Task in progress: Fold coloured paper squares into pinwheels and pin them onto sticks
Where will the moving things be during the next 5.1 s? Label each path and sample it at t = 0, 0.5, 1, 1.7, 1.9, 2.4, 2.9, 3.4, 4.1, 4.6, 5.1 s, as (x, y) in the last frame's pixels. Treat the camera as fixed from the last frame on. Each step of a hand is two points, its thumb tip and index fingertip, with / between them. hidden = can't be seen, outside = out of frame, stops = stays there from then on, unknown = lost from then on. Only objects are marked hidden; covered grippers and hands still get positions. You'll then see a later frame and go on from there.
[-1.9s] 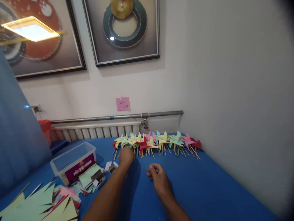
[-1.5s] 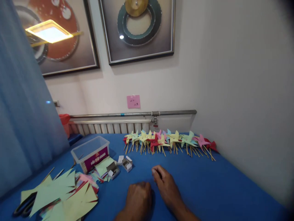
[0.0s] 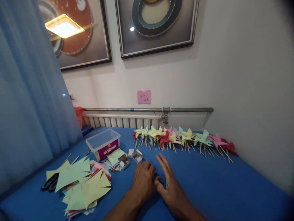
yellow paper square (pinwheel): (96, 187) (96, 187) (97, 184) (88, 170) (121, 164) (153, 168) (152, 170) (155, 173) (167, 176) (161, 172) (159, 170)
left hand: (157, 176)/(155, 175) (159, 179)/(156, 176) (95, 194)/(99, 189) (84, 171)/(86, 172) (117, 153)/(119, 155) (151, 158)/(148, 163) (151, 158)/(148, 162) (154, 161)/(150, 166) (149, 154)/(154, 165) (158, 167)/(153, 169) (158, 167)/(154, 167)
right hand: (157, 179)/(156, 156) (160, 168)/(158, 161) (160, 170)/(157, 164) (159, 170)/(156, 165) (158, 169)/(155, 166) (168, 166)/(165, 168) (167, 184)/(153, 163) (168, 181)/(155, 170) (164, 171)/(160, 171) (165, 168)/(161, 169) (162, 169)/(162, 172)

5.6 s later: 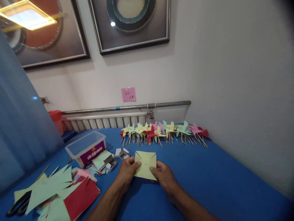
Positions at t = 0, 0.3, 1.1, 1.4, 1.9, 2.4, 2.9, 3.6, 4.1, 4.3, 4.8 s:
yellow paper square (pinwheel): (146, 165) (147, 167) (148, 167) (149, 168) (150, 168) (151, 166) (149, 167) (147, 170) (138, 165) (139, 166) (142, 168)
left hand: (143, 162)/(141, 163) (144, 163)/(142, 165) (143, 161)/(139, 163) (142, 164)/(142, 165) (141, 169)/(147, 168) (144, 166)/(146, 163) (148, 166)/(144, 169) (147, 168)/(142, 170) (139, 163)/(135, 164) (139, 164)/(136, 165) (142, 165)/(138, 167)
right hand: (147, 165)/(147, 164) (148, 165)/(146, 163) (148, 163)/(145, 164) (148, 162)/(145, 166) (148, 162)/(145, 165) (149, 162)/(148, 161) (148, 165)/(146, 165) (146, 168)/(143, 167) (150, 167)/(147, 152) (147, 170)/(144, 156) (146, 170)/(143, 158)

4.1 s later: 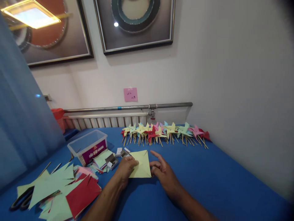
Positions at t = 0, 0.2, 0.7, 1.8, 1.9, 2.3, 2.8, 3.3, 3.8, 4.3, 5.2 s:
yellow paper square (pinwheel): (140, 165) (140, 166) (143, 167) (147, 168) stops
left hand: (140, 162)/(136, 163) (141, 163)/(137, 164) (144, 164)/(139, 167) (148, 163)/(143, 169) (147, 160)/(142, 169) (148, 166)/(143, 169) (148, 168)/(143, 170) (147, 167)/(143, 169) (148, 168)/(144, 169) (149, 167)/(145, 169) (149, 165)/(144, 168)
right hand: (151, 167)/(149, 151) (148, 169)/(145, 155) (148, 169)/(144, 157) (147, 168)/(148, 164) (148, 168)/(149, 164) (148, 170)/(146, 157) (149, 162)/(150, 161) (149, 161)/(147, 159) (147, 165)/(148, 160) (146, 165)/(146, 163) (146, 165)/(145, 165)

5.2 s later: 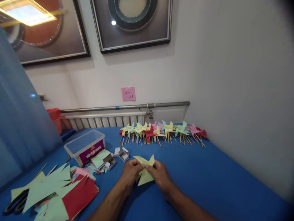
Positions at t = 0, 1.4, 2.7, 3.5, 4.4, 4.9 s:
yellow paper square (pinwheel): (145, 168) (149, 162) (147, 162) (145, 165) stops
left hand: (147, 165)/(142, 167) (144, 165)/(148, 166) (143, 160)/(139, 156) (148, 165)/(142, 159) (146, 163)/(143, 163) (145, 164)/(142, 164)
right hand: (144, 164)/(143, 164) (146, 160)/(144, 158) (147, 159)/(145, 159) (143, 164)/(141, 163) (143, 164)/(142, 165) (144, 163)/(143, 164)

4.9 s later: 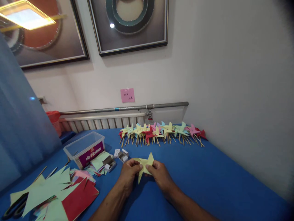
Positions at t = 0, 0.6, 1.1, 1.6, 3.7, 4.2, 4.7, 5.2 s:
left hand: (145, 166)/(142, 165) (147, 167)/(141, 165) (122, 156)/(123, 159) (111, 162)/(110, 166) (143, 165)/(144, 170) stops

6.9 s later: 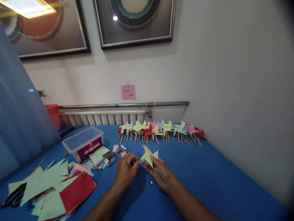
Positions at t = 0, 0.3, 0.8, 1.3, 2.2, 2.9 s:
yellow paper square (pinwheel): (149, 156) (149, 154) (141, 165) (141, 165) (150, 154) (149, 155)
left hand: (138, 161)/(139, 164) (146, 179)/(151, 184) (142, 159)/(139, 157) (145, 162)/(139, 161) (141, 162)/(140, 166) (149, 183)/(154, 189)
right hand: (148, 153)/(149, 157) (148, 152)/(150, 155) (139, 160)/(139, 163) (140, 159)/(139, 163) (150, 152)/(150, 153) (149, 154)/(149, 155)

